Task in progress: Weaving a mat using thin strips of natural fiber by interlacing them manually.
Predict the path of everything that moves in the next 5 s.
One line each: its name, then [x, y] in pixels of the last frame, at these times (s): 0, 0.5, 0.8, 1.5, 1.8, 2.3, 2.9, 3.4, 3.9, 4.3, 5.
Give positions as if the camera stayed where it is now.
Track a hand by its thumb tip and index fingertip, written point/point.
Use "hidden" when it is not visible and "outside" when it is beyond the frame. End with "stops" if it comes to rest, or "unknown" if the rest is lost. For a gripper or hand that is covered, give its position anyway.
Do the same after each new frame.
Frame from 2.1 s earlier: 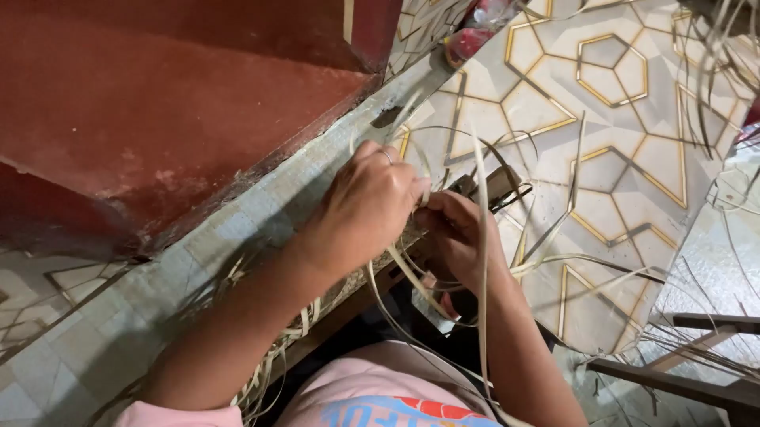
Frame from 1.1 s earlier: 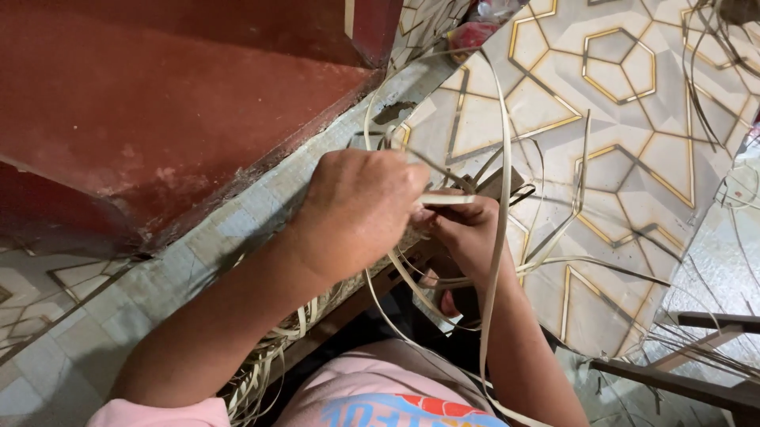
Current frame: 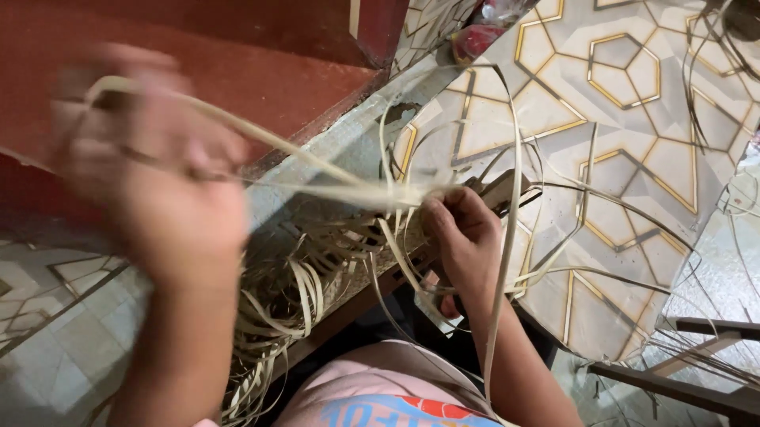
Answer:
thin pale fiber weaving strips: [404, 196] [391, 202] [395, 196] [412, 215] [420, 210] [408, 208] [410, 206] [412, 193] [396, 207] stops
left hand: [160, 77]/[162, 95] [159, 145]/[208, 131] [328, 192]/[325, 199] [430, 231]/[364, 234] [425, 215]/[393, 235] [421, 204]/[377, 221] [418, 204]/[384, 225] [416, 215]/[405, 219] [355, 202]/[368, 208] [353, 207]/[360, 223] [371, 212]/[379, 210]
right hand: [430, 204]/[426, 205] [425, 200]/[426, 207] [421, 198]/[419, 200] [418, 212]/[423, 216] [404, 247]/[428, 234] [414, 279]/[425, 283] [431, 225]/[422, 223] [432, 183]/[428, 210] [410, 207]/[407, 206] [410, 206]/[412, 210] [408, 201]/[415, 204]

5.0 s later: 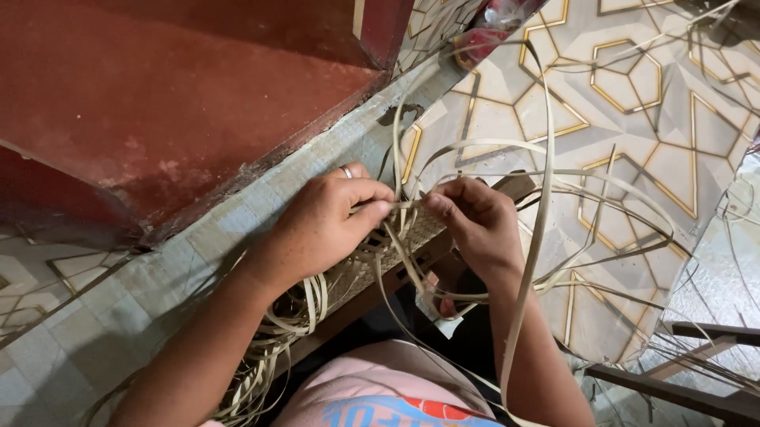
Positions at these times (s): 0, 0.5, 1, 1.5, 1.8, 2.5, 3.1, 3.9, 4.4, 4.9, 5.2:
thin pale fiber weaving strips: [407, 205] [409, 208] [407, 209] [408, 221] [412, 220] [420, 213] [427, 210] [438, 202] [430, 210] [442, 207] [444, 214]
left hand: [387, 206]/[394, 205] [396, 215]/[404, 223] [399, 221]/[404, 209] [401, 218]/[398, 228] [406, 215]/[411, 225] [410, 214]/[418, 206] [412, 208]/[425, 211] [418, 213]/[432, 205] [401, 185]/[412, 194] [389, 183]/[400, 195] [416, 188]/[414, 194]
right hand: [423, 196]/[428, 200] [408, 207]/[417, 207] [402, 213]/[411, 210] [420, 236]/[427, 216] [418, 229]/[421, 217] [433, 212]/[448, 209] [436, 230]/[430, 231] [464, 198]/[474, 201] [497, 293]/[509, 301] outside [453, 276]/[438, 232]

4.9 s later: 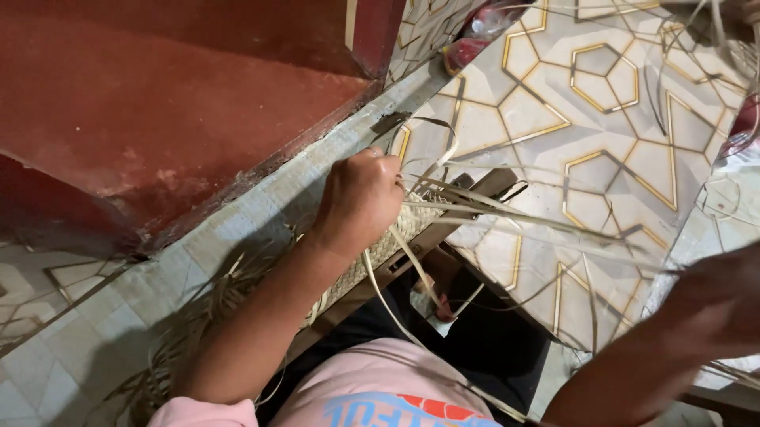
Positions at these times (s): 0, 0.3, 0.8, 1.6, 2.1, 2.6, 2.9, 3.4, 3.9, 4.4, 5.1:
thin pale fiber weaving strips: [427, 202] [427, 206] [404, 206] [404, 191] [406, 187] [416, 174] [424, 161] [409, 185] [405, 184] [394, 170] [409, 193]
left hand: [376, 180]/[386, 190] [402, 183]/[400, 189] [404, 85]/[412, 93] [387, 94]/[382, 100] [428, 181]/[414, 172] [437, 130]/[427, 147] [458, 124]/[428, 138] [394, 173]/[393, 179] [372, 175]/[390, 191] [315, 124]/[318, 144] [415, 191]/[406, 206]
right hand: outside [437, 263]/[420, 221] [429, 271]/[428, 220] [477, 246]/[469, 233] [406, 192]/[406, 202] [406, 202]/[407, 201] [408, 195]/[401, 191] [411, 198]/[412, 200] [414, 184]/[415, 197] [415, 184]/[416, 185] [405, 222]/[428, 195]

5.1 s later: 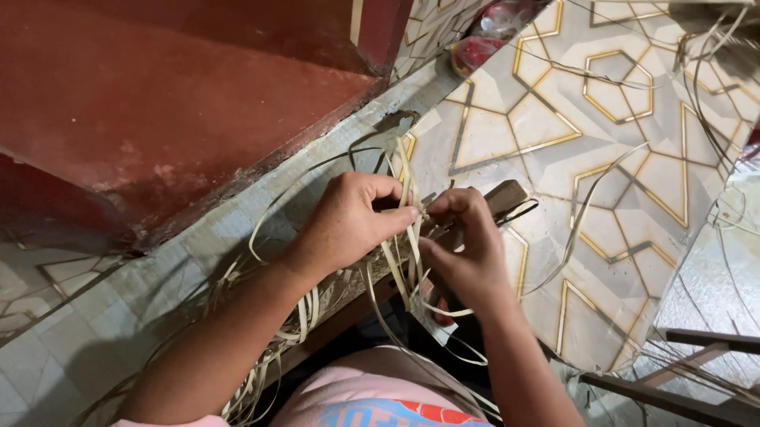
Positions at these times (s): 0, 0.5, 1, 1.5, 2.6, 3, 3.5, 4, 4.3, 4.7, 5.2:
thin pale fiber weaving strips: [413, 211] [419, 204] [394, 199] [384, 202] [412, 215] [422, 217] [422, 220] [427, 216] [431, 214] [428, 219] [430, 221]
left hand: [420, 212]/[411, 227] [414, 222]/[412, 226] [387, 191]/[383, 204] [374, 201]/[380, 205] [399, 225]/[402, 233] [405, 226]/[408, 233] [411, 215]/[417, 214] [408, 218]/[421, 211] [416, 229]/[417, 221] [415, 215]/[418, 210] [415, 216]/[423, 217]
right hand: [408, 239]/[433, 212] [430, 163]/[435, 167] [428, 224]/[404, 219] [403, 232]/[395, 195] [409, 218]/[418, 206] [418, 223]/[428, 208] [417, 285]/[422, 239] [424, 212]/[430, 201] [439, 203]/[453, 206] [441, 218]/[453, 225] [438, 236]/[458, 232]

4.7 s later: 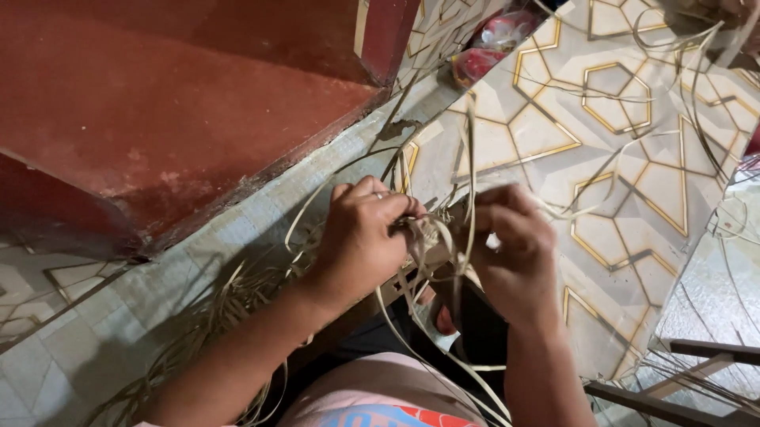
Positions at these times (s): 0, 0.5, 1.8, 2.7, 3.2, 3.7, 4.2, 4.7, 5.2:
thin pale fiber weaving strips: [431, 225] [433, 228] [440, 207] [397, 209] [404, 203] [417, 196] [425, 192] [413, 199] [403, 202]
left hand: [418, 222]/[421, 217] [418, 223]/[426, 224] [416, 191]/[428, 201] [377, 212]/[377, 209] [369, 212]/[389, 203] [437, 181]/[429, 173] [431, 212]/[413, 194] [406, 174]/[401, 189] [352, 168]/[360, 205]
right hand: [444, 225]/[455, 231] [440, 242]/[460, 239] [453, 251]/[443, 235] [398, 207]/[398, 209] [409, 210]/[414, 211] [411, 214]/[411, 207] [418, 212]/[417, 203] [420, 211]/[418, 210] [423, 206]/[414, 217]

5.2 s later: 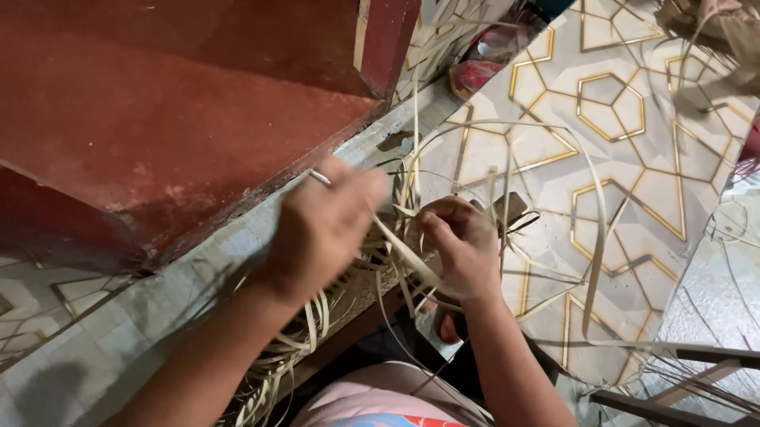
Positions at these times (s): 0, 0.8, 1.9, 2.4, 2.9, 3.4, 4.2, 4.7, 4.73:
thin pale fiber weaving strips: [404, 213] [415, 213] [419, 221] [420, 218] [433, 224] [418, 200] [400, 207] [402, 215] [403, 215]
left hand: [354, 182]/[363, 218] [432, 219]/[412, 215] [417, 220]/[384, 231] [428, 222]/[410, 232] [429, 220]/[423, 223] [407, 202]/[387, 228] [387, 216]/[381, 211] [397, 221]/[379, 224] [396, 219]/[380, 221]
right hand: [423, 217]/[415, 228] [418, 221]/[420, 220] [451, 221]/[447, 223] [423, 240]/[424, 227] [433, 251]/[435, 246] [447, 232]/[446, 226] [400, 211]/[400, 214] [400, 218]/[405, 219] [402, 219]/[407, 219]

